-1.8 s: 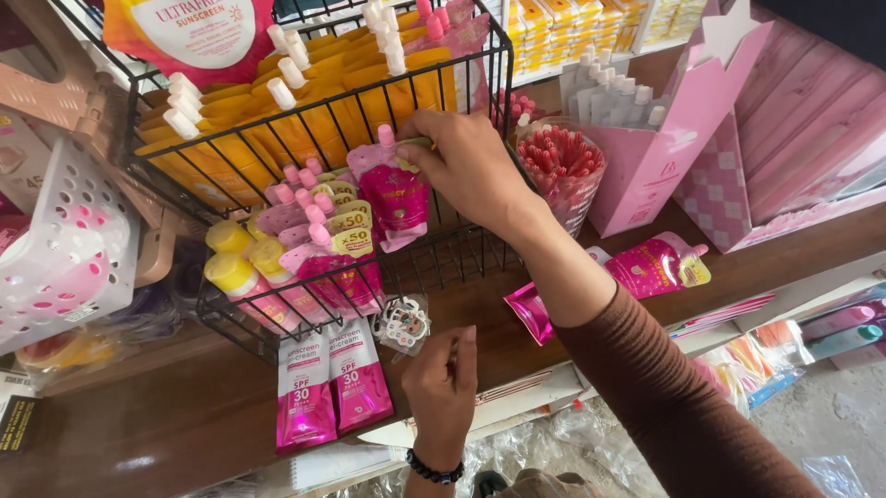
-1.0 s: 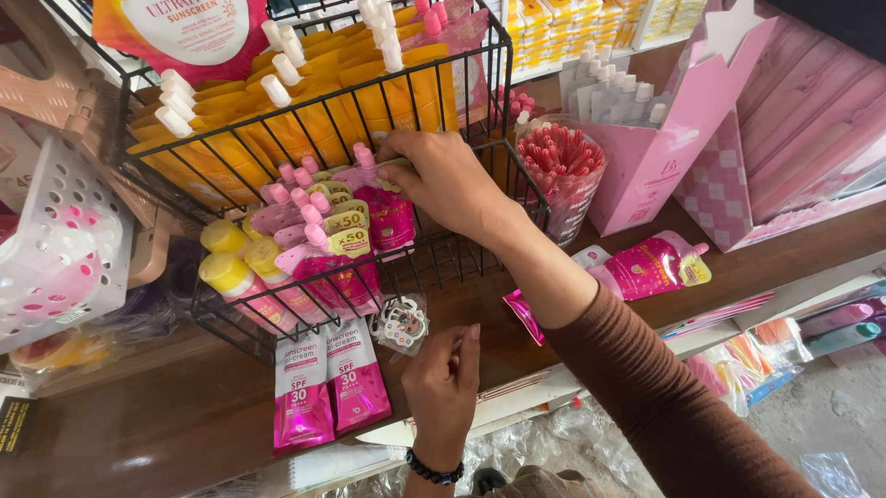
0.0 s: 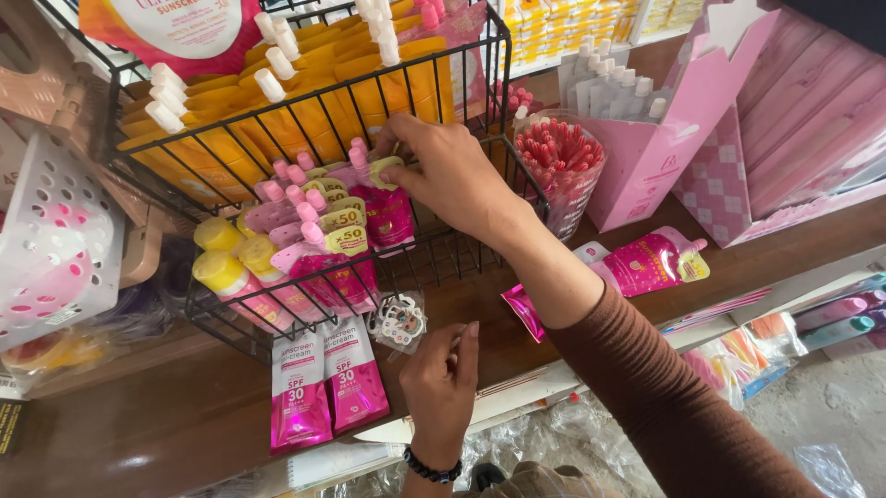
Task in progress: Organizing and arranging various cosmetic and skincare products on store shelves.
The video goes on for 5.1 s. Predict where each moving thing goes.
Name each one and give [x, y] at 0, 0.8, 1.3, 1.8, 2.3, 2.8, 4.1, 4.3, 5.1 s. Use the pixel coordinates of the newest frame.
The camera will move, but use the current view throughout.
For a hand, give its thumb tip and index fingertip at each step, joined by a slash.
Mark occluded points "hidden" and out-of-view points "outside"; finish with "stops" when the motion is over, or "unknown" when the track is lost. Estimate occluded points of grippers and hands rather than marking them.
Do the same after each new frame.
magenta spouted pouch with yellow price tag: [653, 261] [670, 261] [685, 255] [607, 316] [490, 274] [404, 187] [385, 218] [384, 220] [411, 210]
left hand: [473, 328]/[464, 332] [638, 299]/[630, 270] [648, 286]/[645, 241] [620, 350]/[580, 324] [488, 304]/[461, 289] [358, 147]/[351, 143] [332, 175]/[339, 166] [333, 177]/[338, 166] [452, 227]/[432, 211]
right hand: [386, 171]/[387, 144] [714, 267]/[724, 246] [700, 273]/[737, 252] [662, 279]/[642, 300] [533, 258]/[536, 244] [429, 150]/[436, 130] [405, 186]/[406, 157] [404, 187]/[408, 157] [634, 207]/[636, 204]

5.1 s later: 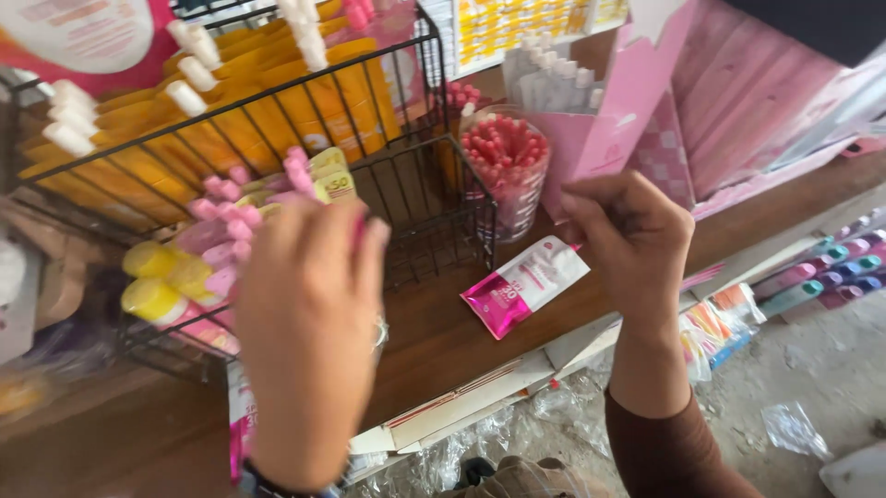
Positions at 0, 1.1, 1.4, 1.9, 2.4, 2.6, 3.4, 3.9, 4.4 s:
white and pink SPF 30 sunscreen sachet: [525, 285] [527, 288] [502, 290] [491, 288] [496, 256] [474, 134] [388, 183] [385, 186] [386, 191]
left hand: [384, 232]/[361, 218] [514, 327]/[505, 303] [501, 330]/[491, 319] [488, 336]/[494, 330] [479, 335]/[488, 331] stops
right hand: [568, 196]/[570, 194] [542, 303]/[541, 271] [497, 316]/[494, 290] [506, 283]/[490, 288] [534, 216]/[529, 192] [536, 88]/[539, 68] [379, 137]/[389, 117] [374, 144]/[386, 125] [376, 150]/[388, 132]

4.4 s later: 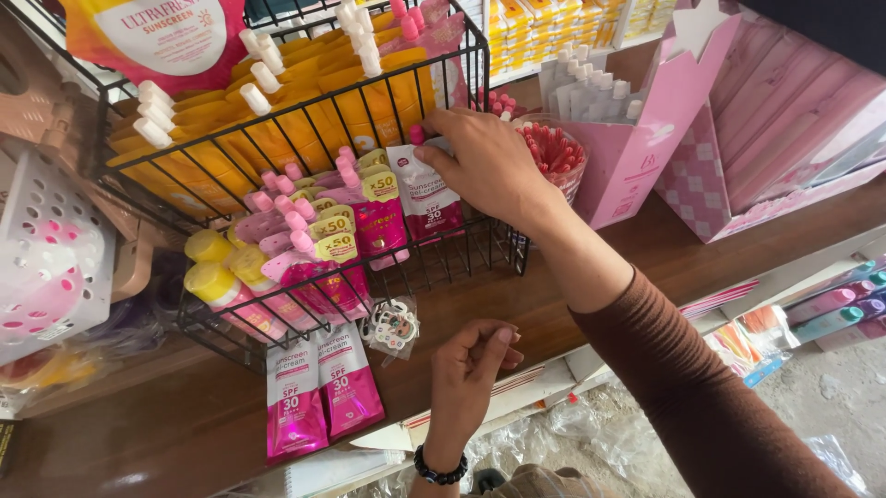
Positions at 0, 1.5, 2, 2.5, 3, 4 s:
white and pink SPF 30 sunscreen sachet: [426, 190] [421, 185] [420, 185] [439, 168] [422, 183] [408, 184]
left hand: [502, 332]/[512, 331] [501, 333]/[510, 332] [502, 335]/[510, 333] [503, 336]/[512, 334] [506, 337]/[514, 333] [321, 411]/[255, 387]
right hand: [420, 150]/[432, 133] [431, 144]/[434, 123] [434, 140]/[431, 123] [456, 118]/[458, 106] [435, 136]/[436, 126] [440, 356]/[439, 345]

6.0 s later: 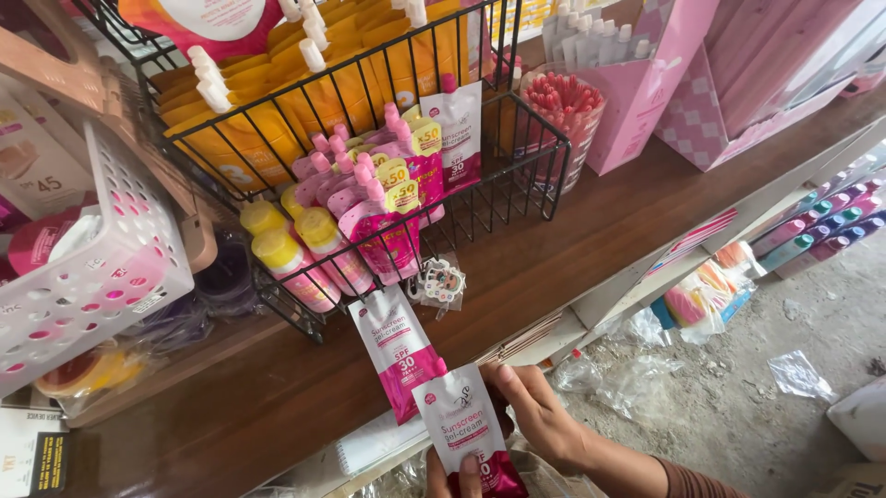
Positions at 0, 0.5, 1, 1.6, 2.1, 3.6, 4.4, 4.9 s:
white and pink SPF 30 sunscreen sachet: [467, 433] [493, 437] [514, 404] [562, 257] [542, 27] [485, 96] stops
white and pink SPF 30 sunscreen sachet: [399, 351] [399, 351] [399, 351] [399, 351] [399, 351] [399, 351] [393, 351] [391, 373]
right hand: [500, 368]/[466, 387] [477, 404]/[487, 395] [503, 390]/[511, 372] [614, 209]/[607, 197] [564, 14]/outside [479, 92]/[483, 71] [474, 284]/[478, 273] [465, 307]/[478, 302]

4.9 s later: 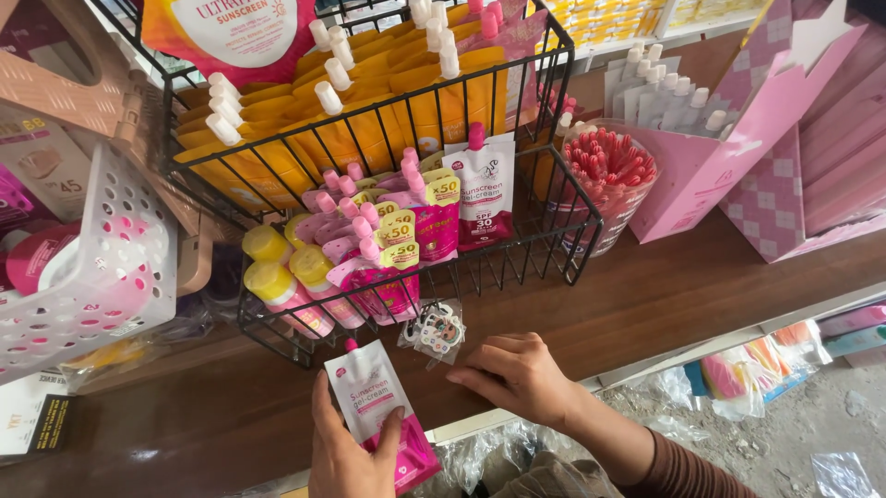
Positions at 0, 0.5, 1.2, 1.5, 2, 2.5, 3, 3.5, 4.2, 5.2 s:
white and pink SPF 30 sunscreen sachet: [377, 412] [445, 427] [519, 397] [647, 247] [510, 185] [488, 197] [486, 203] stops
small clear packet of cartoon stickers: [436, 331] [436, 331] [436, 331] [436, 331] [436, 331] [436, 331] [436, 331] [436, 331] [444, 324] [417, 369]
left hand: [402, 408]/[312, 371] [435, 441]/[410, 429] [521, 432]/[502, 412] [504, 391]/[512, 373] [546, 366]/[514, 387] [544, 364]/[510, 383] [545, 363]/[509, 383] [546, 364]/[510, 382] [476, 340]/[449, 305] [410, 403]/[390, 358]
right hand: [456, 377]/[472, 373] [431, 431]/[433, 392] [564, 377]/[570, 373] [717, 226]/[705, 226] [544, 150]/[549, 132] [512, 159]/[520, 151] [508, 167]/[513, 153] [510, 171]/[528, 151] [495, 332]/[488, 311] [410, 399]/[399, 350]

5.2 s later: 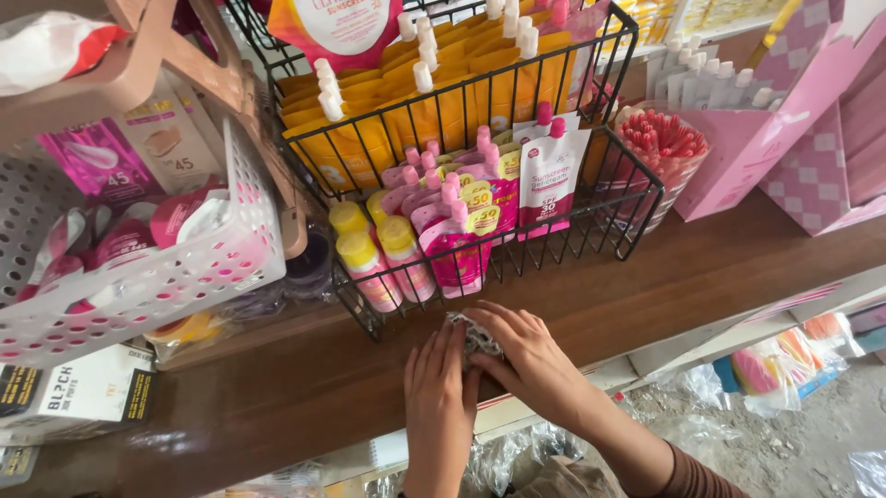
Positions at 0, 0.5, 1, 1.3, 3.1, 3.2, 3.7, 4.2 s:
small clear packet of cartoon stickers: [475, 336] [475, 335] [475, 320] [472, 322] [472, 318] [470, 318] [466, 315] [472, 319]
small rounded white and pink sachet: hidden hidden hidden hidden [43, 228] [34, 220] [184, 436] [284, 357]
left hand: [475, 363]/[457, 321] [477, 362]/[464, 324] [49, 337]/[46, 333] [41, 211]/[8, 209] [14, 234]/[1, 226] [51, 237]/[37, 229] [207, 429]/[209, 409] [288, 379]/[249, 330]
right hand: [480, 354]/[470, 310] [479, 341]/[471, 312] [480, 330]/[474, 298] stops

